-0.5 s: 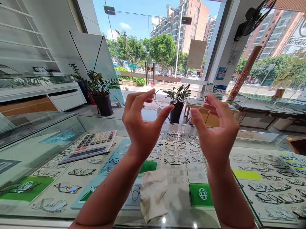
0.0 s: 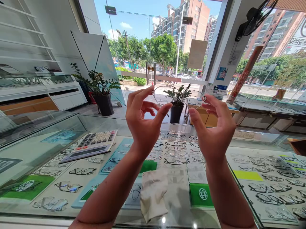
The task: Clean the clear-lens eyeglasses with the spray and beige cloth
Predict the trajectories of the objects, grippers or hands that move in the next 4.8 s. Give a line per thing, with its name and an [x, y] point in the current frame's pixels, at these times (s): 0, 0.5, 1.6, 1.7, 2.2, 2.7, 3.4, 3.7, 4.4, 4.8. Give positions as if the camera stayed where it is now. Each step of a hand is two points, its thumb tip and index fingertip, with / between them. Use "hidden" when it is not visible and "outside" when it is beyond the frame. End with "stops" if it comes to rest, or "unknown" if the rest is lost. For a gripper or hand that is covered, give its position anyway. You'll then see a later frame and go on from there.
thin-rimmed clear-lens eyeglasses: [178, 97] [177, 98] [179, 99] [179, 98] [178, 98] [172, 97] [180, 103] [182, 103] [181, 105] [183, 103]
left hand: [171, 106]/[157, 88] [171, 105]/[156, 87] [170, 105]/[157, 88] [170, 105]/[157, 88] [170, 104]/[156, 87] [167, 105]/[147, 88] [175, 109]/[157, 91] [176, 110]/[158, 93] [177, 108]/[158, 98] [172, 104]/[174, 110]
right hand: [192, 111]/[203, 96] [191, 112]/[206, 92] [190, 111]/[204, 93] [189, 112]/[204, 93] [188, 113]/[202, 94] [192, 111]/[202, 94] [209, 103]/[206, 99] [211, 102]/[207, 100] [210, 102]/[207, 102] [187, 112]/[187, 107]

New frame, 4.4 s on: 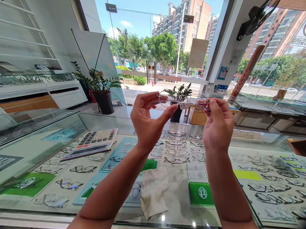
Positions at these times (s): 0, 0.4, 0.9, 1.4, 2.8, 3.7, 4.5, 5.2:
thin-rimmed clear-lens eyeglasses: [184, 103] [185, 101] [186, 101] [199, 94] [175, 129] [178, 134] stops
thin-rimmed clear-lens eyeglasses: hidden hidden hidden hidden hidden [159, 143] [156, 147] [166, 143]
beige cleaning cloth: [154, 192] [154, 192] [154, 192] [154, 192] [154, 192] [154, 192] [209, 199] [224, 199]
left hand: [179, 107]/[160, 96] [173, 102]/[175, 109] [177, 104]/[181, 112] [160, 95]/[163, 100] [148, 125]/[139, 132] [150, 155]/[152, 152] [149, 157]/[148, 155] [166, 145]/[163, 146]
right hand: [211, 101]/[208, 101] [188, 110]/[189, 106] [185, 112]/[185, 110] [197, 103]/[198, 104] [176, 127]/[177, 125] [196, 179]/[194, 179] [202, 219]/[196, 194] outside/[220, 221]

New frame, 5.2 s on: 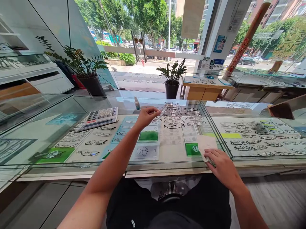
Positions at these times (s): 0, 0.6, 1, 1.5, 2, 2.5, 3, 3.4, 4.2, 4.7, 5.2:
thin-rimmed clear-lens eyeglasses: [162, 111] [160, 111] [158, 111] [159, 113] [160, 111] [172, 86] [178, 79] [178, 82] [180, 87] [176, 77] [180, 81]
beige cleaning cloth: [207, 146] [204, 147] [197, 148] [199, 149] [198, 148] [196, 146] stops
left hand: [162, 112]/[160, 114] [159, 113]/[157, 115] [158, 112]/[156, 114] [159, 113]/[157, 115] [159, 113]/[156, 115] [171, 87]/[169, 90] [178, 87]/[175, 85] [175, 87]/[173, 87] [175, 84]/[172, 83] [177, 86]/[172, 82] [181, 95]/[170, 83]
right hand: [208, 160]/[203, 157] [209, 139]/[208, 140] [204, 133]/[205, 139] [204, 136]/[208, 136] [202, 135]/[206, 133] [187, 95]/[187, 99] [179, 86]/[181, 91] [200, 75]/[199, 78] [189, 86]/[194, 73] [177, 87]/[173, 81] [175, 88]/[172, 87]

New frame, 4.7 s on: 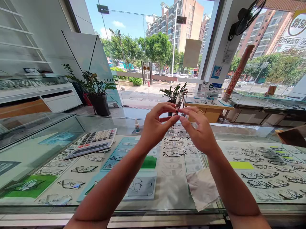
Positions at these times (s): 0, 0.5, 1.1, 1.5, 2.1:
thin-rimmed clear-lens eyeglasses: [180, 107] [184, 111] [194, 106] [191, 108] [187, 111]
small spray bottle: [137, 126] [137, 126] [137, 126] [137, 126] [140, 109]
left hand: [181, 118]/[175, 113] [185, 126]/[173, 113] [160, 113]/[161, 113] [144, 121]/[136, 116] [145, 106]/[146, 106]
right hand: [181, 119]/[177, 112] [178, 119]/[175, 118] [190, 111]/[187, 111] [189, 114]/[186, 115] [187, 112]/[185, 112]

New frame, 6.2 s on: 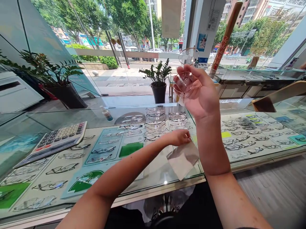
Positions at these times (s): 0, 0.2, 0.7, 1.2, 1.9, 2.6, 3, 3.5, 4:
thin-rimmed clear-lens eyeglasses: [186, 70] [185, 71] [155, 87] [145, 91] [147, 86] [144, 88] [141, 87] [142, 86] [147, 92]
beige cleaning cloth: [183, 159] [179, 139] [142, 112] [138, 111] [142, 116] [145, 110] [144, 109] [145, 108] [147, 106]
left hand: [191, 142]/[191, 141] [182, 127]/[179, 129] [137, 95]/[133, 99] [135, 94]/[133, 99] [147, 99]/[141, 95] [153, 104]/[155, 102] [146, 94]/[151, 103] [154, 104]/[156, 96] [149, 97]/[154, 101]
right hand: [191, 63]/[183, 68] [190, 66]/[184, 66] [154, 81]/[152, 86] [147, 88]/[146, 90] [148, 86]/[146, 89] [146, 85]/[144, 91] [145, 88]/[142, 92] [147, 86]/[143, 90] [150, 86]/[148, 88]

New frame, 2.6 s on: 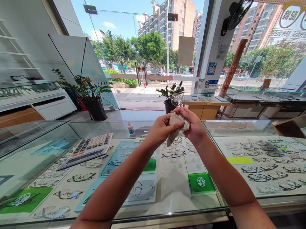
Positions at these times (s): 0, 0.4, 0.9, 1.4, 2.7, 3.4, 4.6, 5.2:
thin-rimmed clear-lens eyeglasses: [178, 109] [177, 109] [177, 109] [180, 113] [168, 115] stops
beige cleaning cloth: [176, 127] [176, 126] [176, 125] [179, 125] [163, 120] [164, 126] [166, 126] [165, 123]
left hand: [185, 123]/[183, 121] [181, 115]/[181, 122] [186, 123]/[184, 116] [184, 118]/[183, 120] [163, 105]/[169, 112] [166, 112]/[169, 115] [164, 107]/[170, 112] [162, 103]/[168, 112]
right hand: [181, 108]/[177, 112] [180, 110]/[177, 113] [181, 108]/[177, 111] [183, 108]/[180, 110] [170, 119]/[170, 121] [172, 120]/[172, 123] [172, 119]/[172, 122] [168, 118]/[168, 121]

